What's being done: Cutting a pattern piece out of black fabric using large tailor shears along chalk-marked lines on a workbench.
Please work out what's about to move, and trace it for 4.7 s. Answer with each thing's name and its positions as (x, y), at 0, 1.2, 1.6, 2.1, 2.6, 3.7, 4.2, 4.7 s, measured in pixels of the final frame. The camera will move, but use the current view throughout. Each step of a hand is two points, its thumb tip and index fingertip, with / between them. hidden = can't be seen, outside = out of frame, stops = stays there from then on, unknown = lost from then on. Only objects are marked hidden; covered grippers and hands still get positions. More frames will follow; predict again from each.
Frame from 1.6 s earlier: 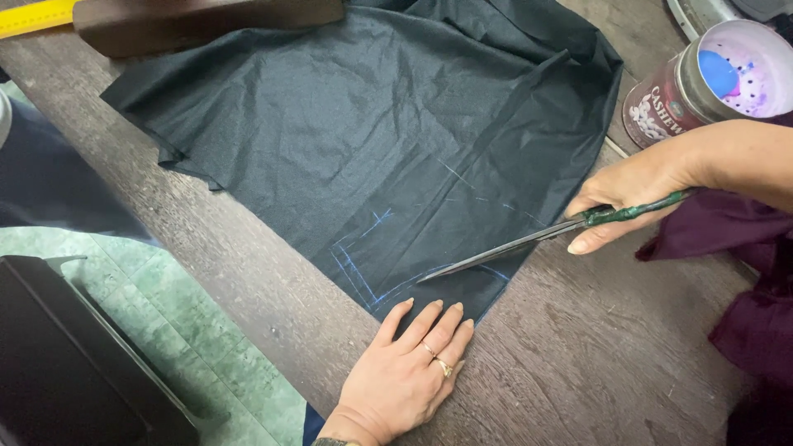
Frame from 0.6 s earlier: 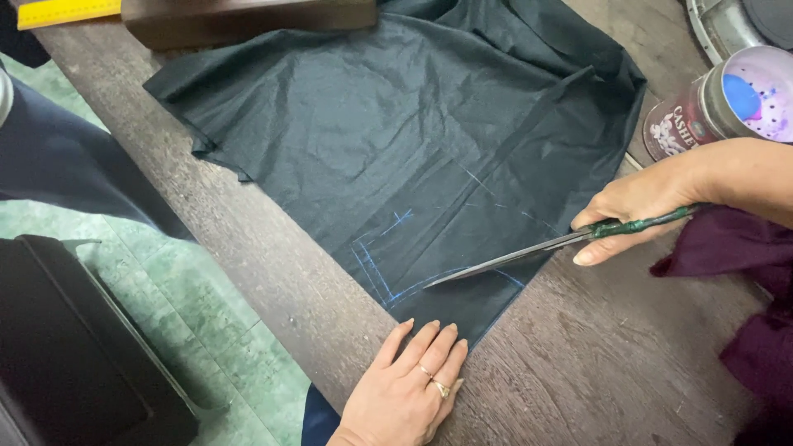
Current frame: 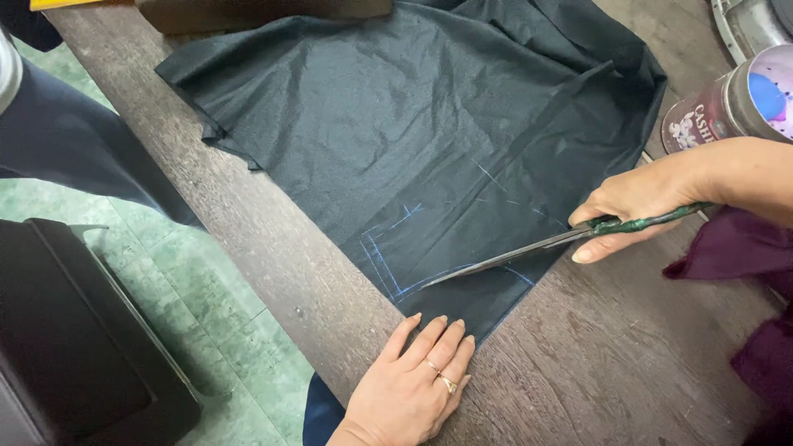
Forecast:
large tailor shears with green-wrapped handles: (572, 235) (568, 232) (566, 231) (568, 232) (563, 231) (553, 234) stops
right hand: (579, 263)/(619, 238) (574, 261)/(614, 230) (574, 260)/(614, 230) (575, 261)/(616, 230) (568, 263)/(610, 235) (556, 266)/(597, 237) stops

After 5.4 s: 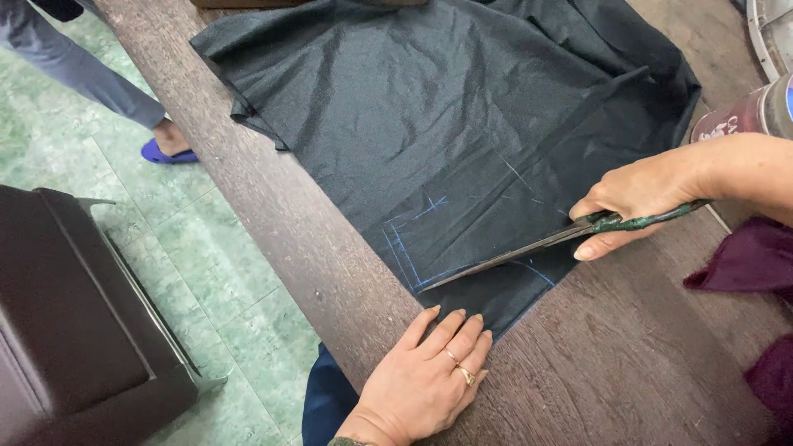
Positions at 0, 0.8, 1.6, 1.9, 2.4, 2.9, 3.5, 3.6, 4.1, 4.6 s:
large tailor shears with green-wrapped handles: (574, 230) (571, 229) (562, 233) (562, 231) (611, 239) (691, 291) (607, 381) (583, 388) (516, 441) (493, 426)
small curved black fabric offcut: (493, 297) (493, 297) (493, 297) (493, 297) (498, 322) (532, 378) stops
left hand: (487, 375)/(492, 335) (487, 374)/(491, 334) (487, 375)/(492, 334) (488, 375)/(493, 334) (496, 398)/(502, 365) (556, 331)/(562, 262) (379, 270)/(394, 232) (351, 270)/(372, 236) (337, 286)/(378, 253) (340, 282)/(377, 250)
right hand: (579, 262)/(620, 235) (576, 262)/(617, 236) (567, 262)/(606, 230) (567, 261)/(606, 229) (614, 272)/(654, 259) (677, 319)/(686, 326) (602, 408)/(620, 416) (586, 421)/(579, 417) outside (482, 442)/outside

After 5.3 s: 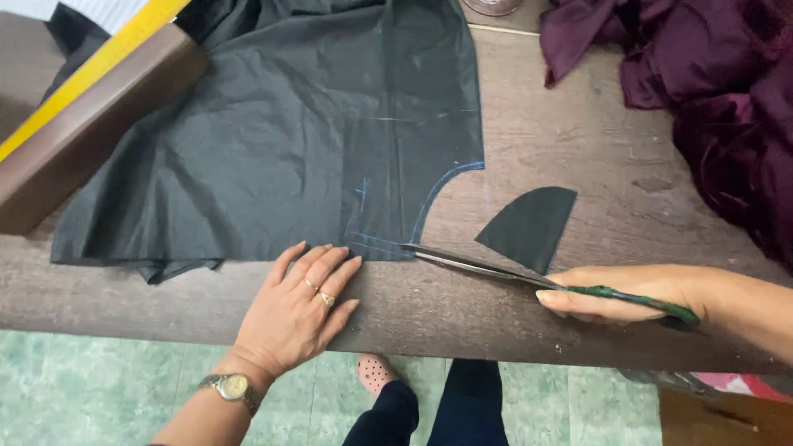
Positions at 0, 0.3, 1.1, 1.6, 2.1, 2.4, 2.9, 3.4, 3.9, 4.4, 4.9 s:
large tailor shears with green-wrapped handles: (545, 284) (549, 290) (536, 290) (535, 291) (534, 290) (534, 289) (533, 290) (534, 289) (528, 284) (521, 282) (517, 280)
right hand: (544, 300)/(578, 321) (546, 307)/(580, 328) (538, 306)/(547, 327) (535, 309)/(538, 328) (534, 309)/(546, 330) (534, 308)/(551, 331) (530, 308)/(561, 324) (530, 307)/(565, 319) (527, 303)/(535, 322) (517, 301)/(556, 311) (514, 298)/(516, 314)

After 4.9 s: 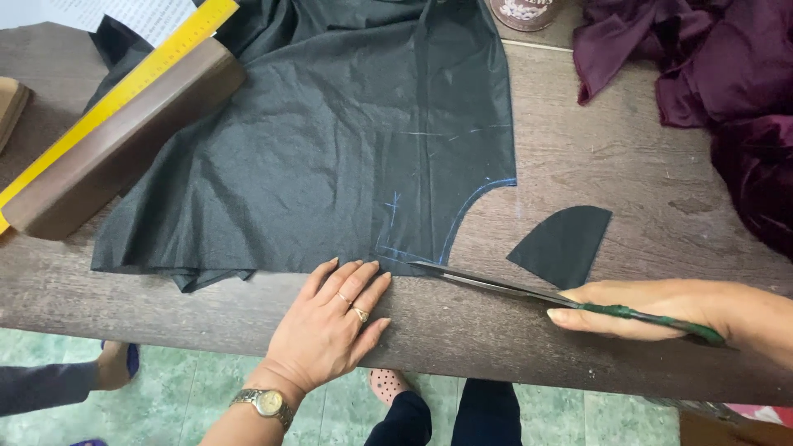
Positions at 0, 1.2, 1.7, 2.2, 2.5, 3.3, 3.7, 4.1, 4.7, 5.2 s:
large tailor shears with green-wrapped handles: (558, 300) (537, 298) (536, 298) (537, 298) (537, 299) (520, 298) (520, 298) (517, 298) (581, 276) (651, 170)
left hand: (389, 323)/(390, 276) (388, 325)/(386, 278) (389, 325)/(387, 276) (389, 324)/(387, 276) (389, 325)/(386, 277) (388, 324)/(376, 288) (388, 324)/(376, 287) (387, 324)/(376, 287) (384, 317)/(371, 277) (409, 279)/(394, 246)
right hand: (556, 319)/(554, 334) (535, 313)/(579, 337) (534, 315)/(581, 330) (534, 315)/(576, 331) (531, 320)/(582, 321) (518, 312)/(544, 337) (516, 318)/(550, 334) (509, 315)/(548, 334) (582, 296)/(609, 309) (713, 193)/(655, 184)

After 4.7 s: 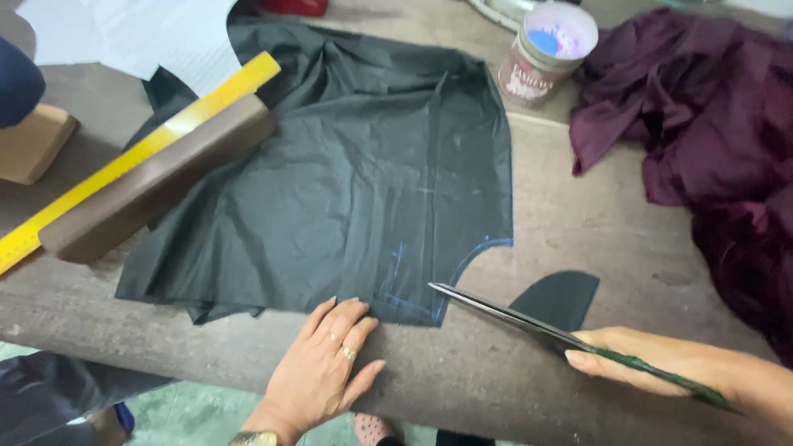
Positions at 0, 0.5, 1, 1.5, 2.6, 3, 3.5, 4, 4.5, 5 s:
large tailor shears with green-wrapped handles: (567, 338) (633, 245) (637, 203) (615, 188) (615, 182) (612, 185) (617, 180) (618, 180) (613, 189) (612, 183)
left hand: (383, 363)/(374, 323) (408, 328)/(397, 294) (555, 253)/(526, 227) (555, 254)/(519, 226) (548, 265)/(522, 228) stops
right hand: (568, 358)/(593, 373) (687, 273)/(637, 257) (715, 196)/(672, 196) (623, 192)/(600, 192) (621, 191)/(638, 198) (623, 189)/(601, 192) (625, 185)/(615, 193) (623, 189)/(636, 200) (616, 201)/(634, 204) (613, 195)/(641, 195)

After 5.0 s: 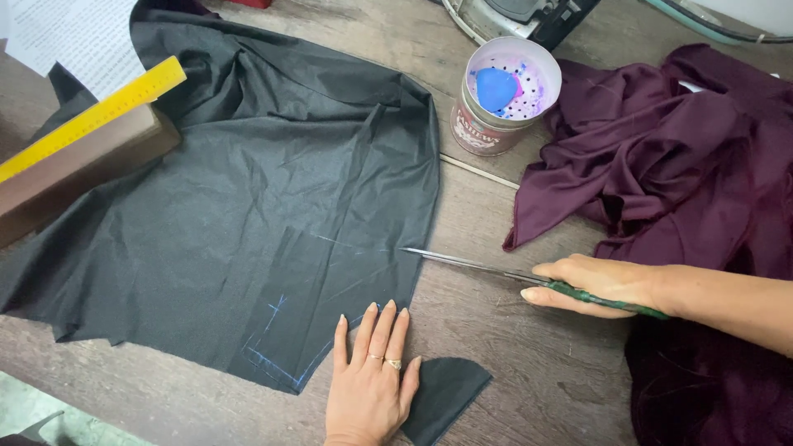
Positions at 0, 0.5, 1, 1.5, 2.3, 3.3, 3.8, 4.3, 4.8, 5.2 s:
large tailor shears with green-wrapped handles: (533, 278) (533, 269) (517, 260) (515, 256) (498, 238) (469, 215) (469, 214) (469, 213) (470, 209) (446, 205)
right hand: (526, 295)/(563, 299) (527, 287)/(551, 299) (510, 279)/(546, 279) (510, 275)/(542, 272) (492, 257)/(532, 250) (467, 235)/(504, 222) (467, 234)/(503, 220) (466, 234)/(503, 222) (470, 230)/(503, 209) (446, 225)/(477, 204)

